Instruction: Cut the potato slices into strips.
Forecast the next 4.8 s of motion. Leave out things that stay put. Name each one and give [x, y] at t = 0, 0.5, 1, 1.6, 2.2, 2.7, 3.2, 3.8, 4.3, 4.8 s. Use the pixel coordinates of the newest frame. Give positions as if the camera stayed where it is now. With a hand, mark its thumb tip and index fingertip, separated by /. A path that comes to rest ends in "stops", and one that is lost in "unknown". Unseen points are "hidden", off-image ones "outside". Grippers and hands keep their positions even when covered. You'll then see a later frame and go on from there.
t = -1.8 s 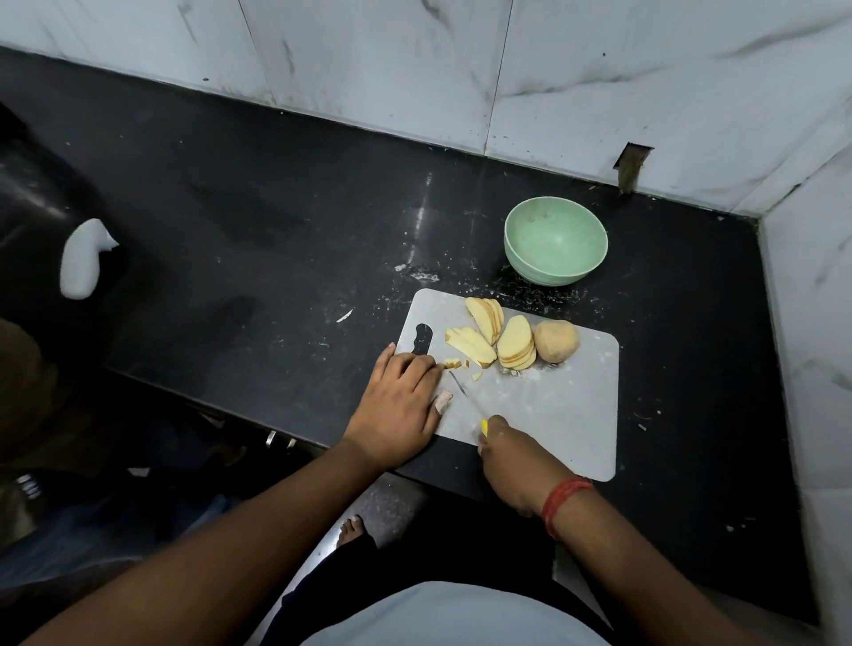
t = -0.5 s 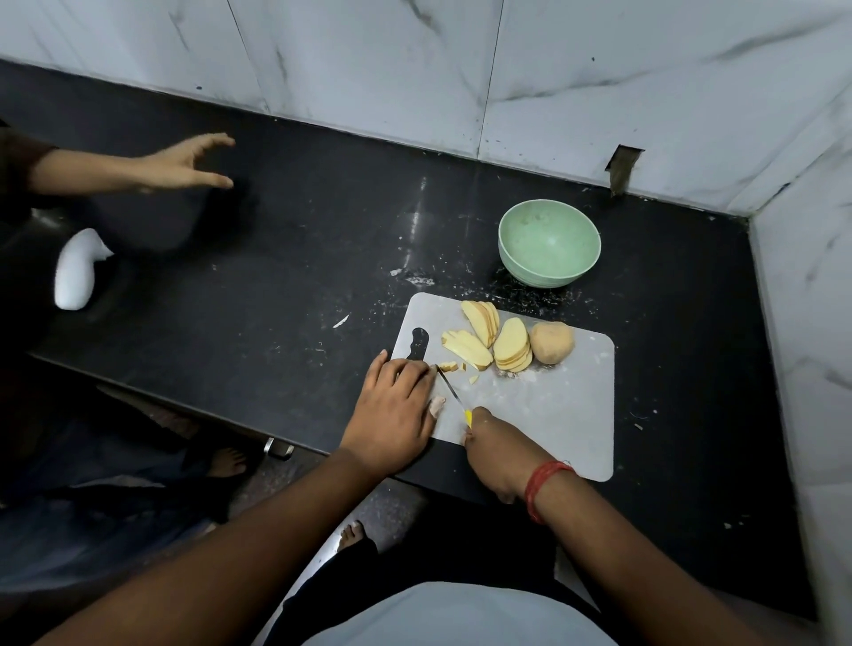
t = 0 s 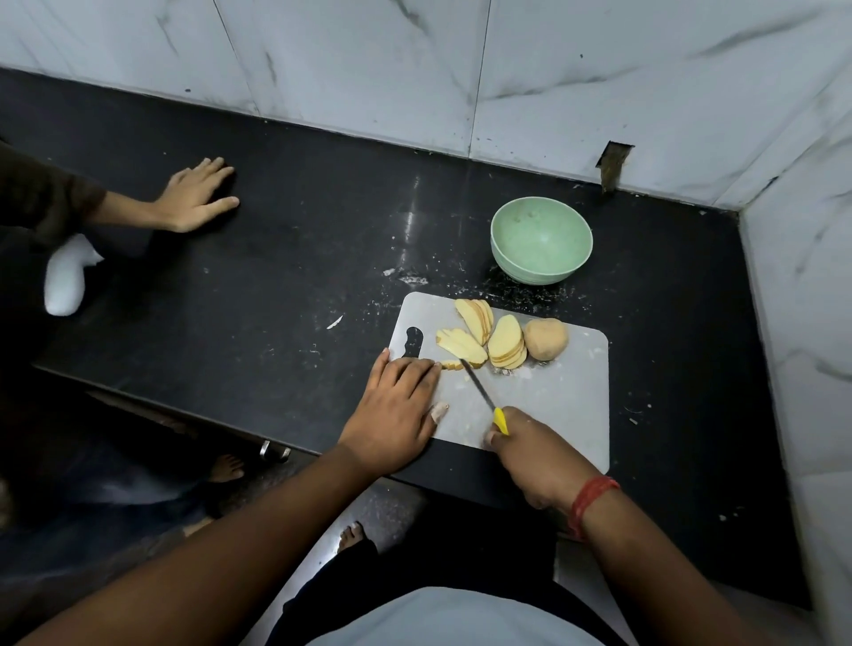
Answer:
yellow-handled knife: [495, 410] [514, 391] [519, 385] [504, 400] [497, 406] [478, 400] [480, 403] [482, 409] [467, 399] [471, 397]
short potato strip with skin: [450, 365] [478, 378] [495, 379] hidden hidden hidden hidden hidden hidden hidden
thin potato strip: hidden hidden hidden [468, 364] [454, 360] [453, 358] [449, 358] [444, 359] [438, 357] [434, 359]
left hand: [441, 403]/[432, 365] [480, 417]/[467, 372] [488, 414]/[480, 369] [460, 396]/[450, 359] [446, 392]/[433, 360] [445, 392]/[435, 359] [440, 391]/[429, 357] [441, 391]/[431, 355] [437, 392]/[425, 361] [435, 391]/[421, 358]
right hand: [492, 425]/[497, 437] [506, 406]/[509, 419] [510, 397]/[511, 411] [505, 416]/[507, 423] [496, 425]/[501, 431] [480, 424]/[476, 415] [482, 423]/[486, 422] [488, 429]/[489, 431] [473, 421]/[473, 417] [474, 418]/[478, 419]

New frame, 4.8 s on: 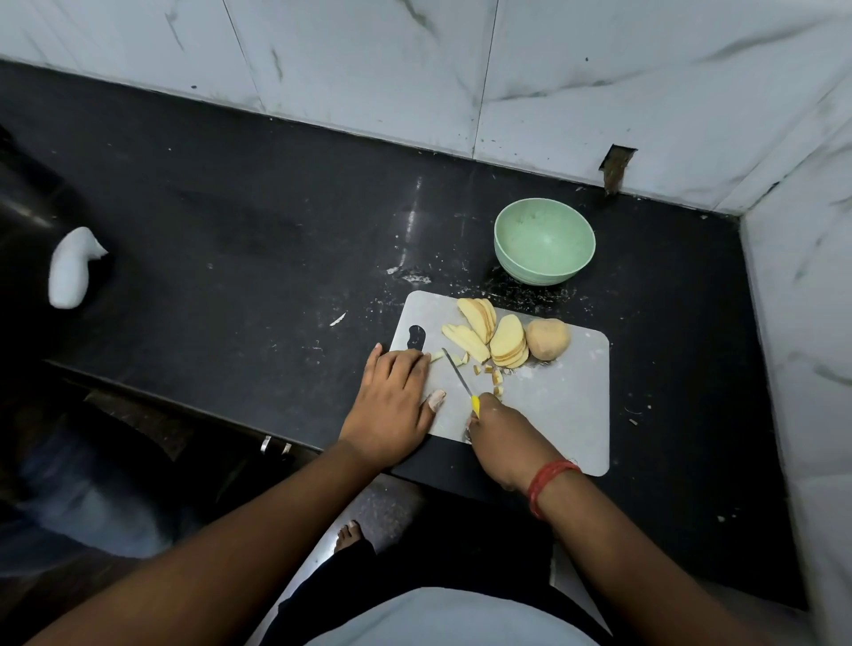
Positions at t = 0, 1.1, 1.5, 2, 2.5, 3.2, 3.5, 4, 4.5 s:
yellow-handled knife: [473, 396] [460, 399] [477, 411] [513, 389] [505, 407] [505, 402] [507, 399] [493, 398] [491, 405]
pale potato strip: [462, 344] [462, 344] [462, 344] [462, 344] [470, 346] [471, 347] [462, 356] [452, 359] [454, 365]
left hand: [437, 389]/[423, 356] [430, 388]/[421, 359] [431, 387]/[422, 360] [469, 405]/[465, 363] [457, 375]/[456, 343] [452, 361]/[453, 343] [445, 373]/[441, 356] [439, 396]/[427, 361] [439, 396]/[431, 362]
right hand: [476, 416]/[480, 417] [470, 424]/[471, 417] [486, 435]/[488, 439] [509, 403]/[510, 412] [510, 423]/[513, 432] [516, 425]/[515, 427] [517, 421]/[515, 423] [501, 419]/[500, 413] [496, 427]/[497, 422]

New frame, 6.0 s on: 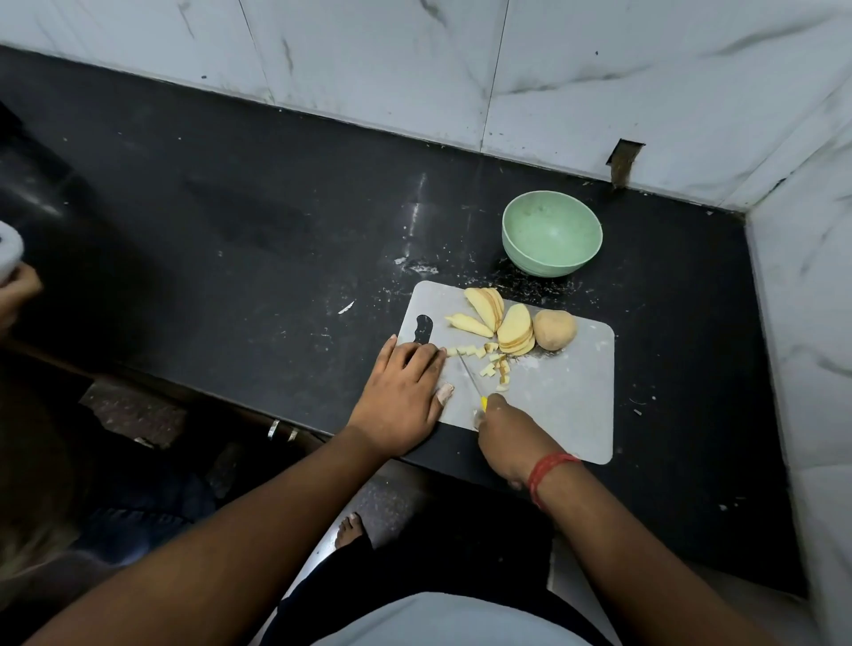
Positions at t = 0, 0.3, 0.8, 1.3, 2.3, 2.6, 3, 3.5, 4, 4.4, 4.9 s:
yellow-handled knife: [481, 396] [481, 390] [478, 398] [472, 393] [525, 385] [528, 383] [509, 380] [507, 368] [511, 368] [506, 369] [503, 375]
potato end slice with skin: [470, 325] [470, 325] [470, 325] [470, 325] [470, 325] [477, 326] [472, 320] [474, 314] [470, 328] [459, 330] [449, 318]
left hand: [445, 384]/[437, 350] [442, 382]/[432, 346] [442, 383]/[435, 350] [439, 381]/[429, 352] [467, 383]/[460, 349] [472, 363]/[464, 327] [460, 360]/[459, 325] [470, 350]/[461, 320] [456, 337]/[457, 329] [452, 359]/[448, 336] [447, 359]/[438, 317]
right hand: [493, 422]/[490, 413] [486, 412]/[487, 407] [492, 424]/[489, 414] [477, 415]/[480, 410] [522, 401]/[522, 410] [524, 396]/[527, 407] [512, 396]/[511, 401] [508, 383]/[507, 389] [510, 383]/[509, 391] [506, 384]/[504, 389] [503, 390]/[498, 388]

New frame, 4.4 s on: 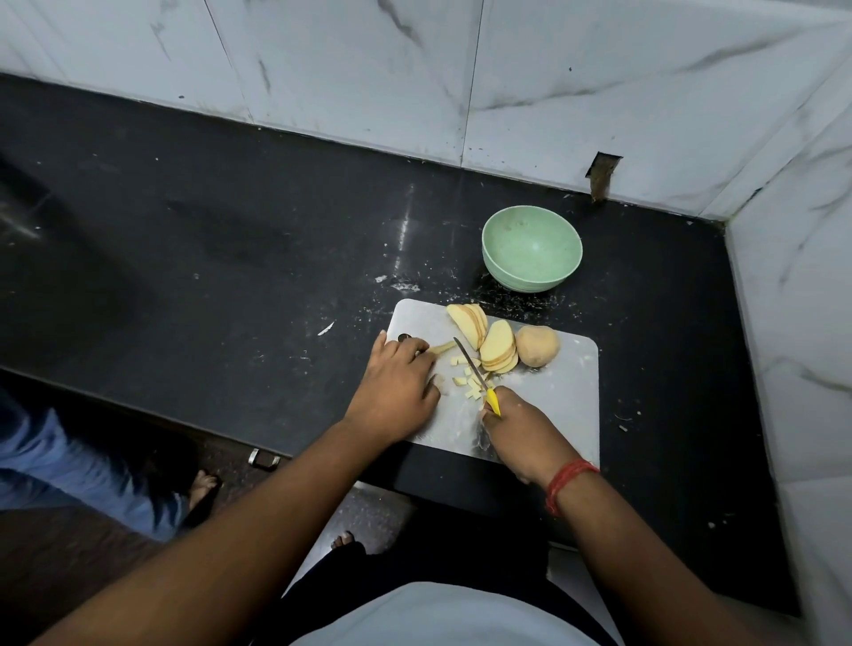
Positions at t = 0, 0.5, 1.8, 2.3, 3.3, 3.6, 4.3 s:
yellow-handled knife: [487, 389] [485, 395] [468, 391] [470, 398] [450, 377] [448, 372] [456, 384]
left hand: [434, 379]/[430, 355] [428, 379]/[419, 337] [434, 391]/[436, 360] [432, 391]/[434, 365] stops
right hand: [488, 406]/[486, 410] [485, 411]/[481, 409] [470, 411]/[468, 408] [471, 415]/[473, 416] [456, 403]/[451, 401] [452, 397]/[450, 394] [458, 411]/[458, 409]

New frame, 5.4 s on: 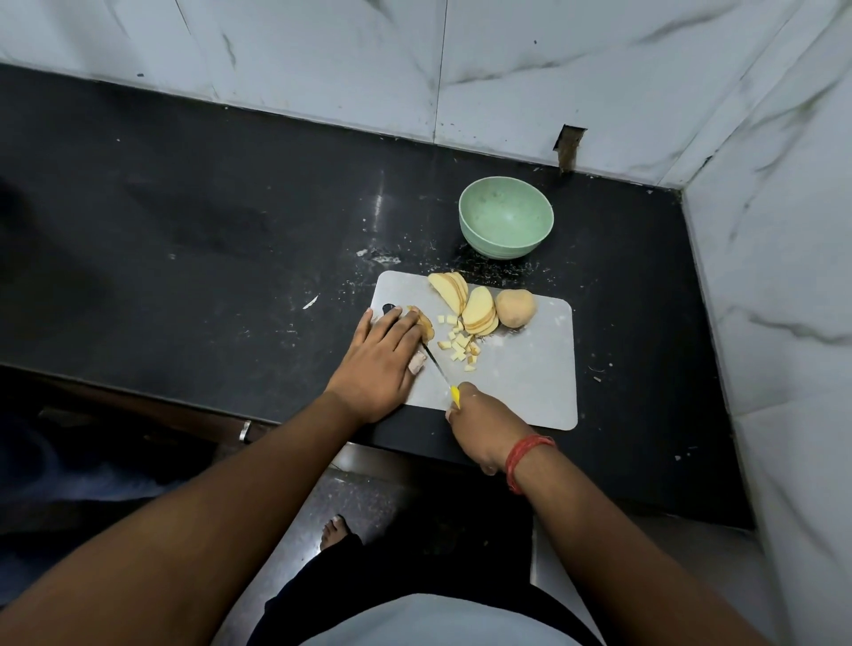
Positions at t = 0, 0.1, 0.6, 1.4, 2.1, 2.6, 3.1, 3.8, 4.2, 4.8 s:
yellow-handled knife: [451, 386] [456, 386] [460, 370] [459, 377] [462, 371] [448, 365] [459, 371] [447, 362] [466, 371] [449, 369]
right hand: [456, 408]/[459, 406] [460, 407]/[463, 404] [462, 389]/[465, 386] [461, 397]/[463, 390] [464, 388]/[465, 384] [450, 385]/[452, 383] [457, 389]/[462, 389] [424, 391]/[432, 395] [469, 386]/[471, 385] [453, 389]/[453, 385]

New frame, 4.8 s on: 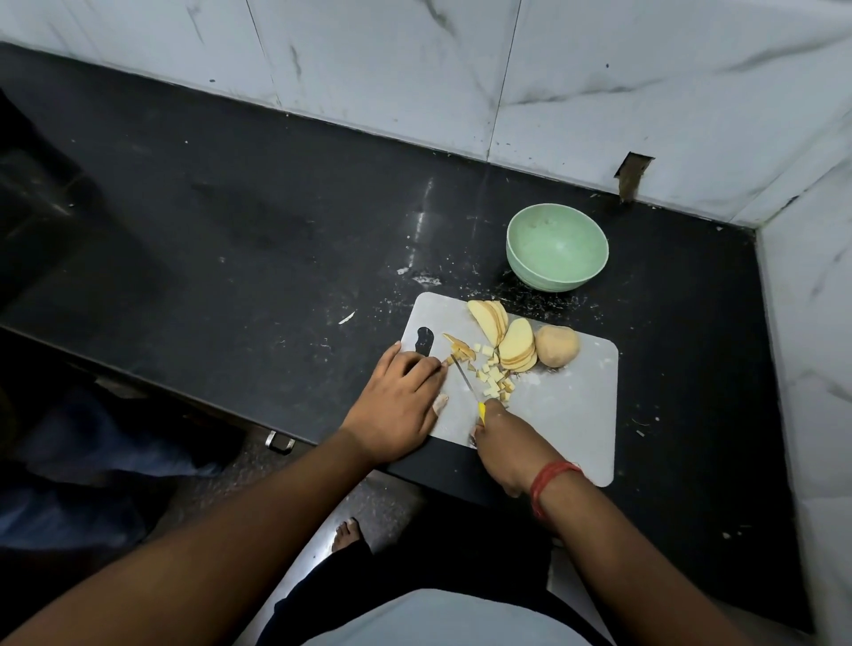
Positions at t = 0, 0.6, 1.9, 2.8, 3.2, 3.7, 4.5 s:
yellow-handled knife: [479, 404] [487, 412] [477, 397] [469, 396] [468, 395] [484, 413] [510, 394]
left hand: [441, 393]/[441, 366] [439, 390]/[439, 355] [433, 385]/[428, 355] [435, 386]/[430, 357] [437, 388]/[432, 356] [441, 392]/[437, 359] [464, 389]/[469, 354]
right hand: [482, 426]/[482, 421] [487, 431]/[489, 429] [479, 418]/[480, 416] [475, 415]/[476, 410] [473, 414]/[474, 413] [489, 444]/[491, 436] [501, 408]/[502, 415]

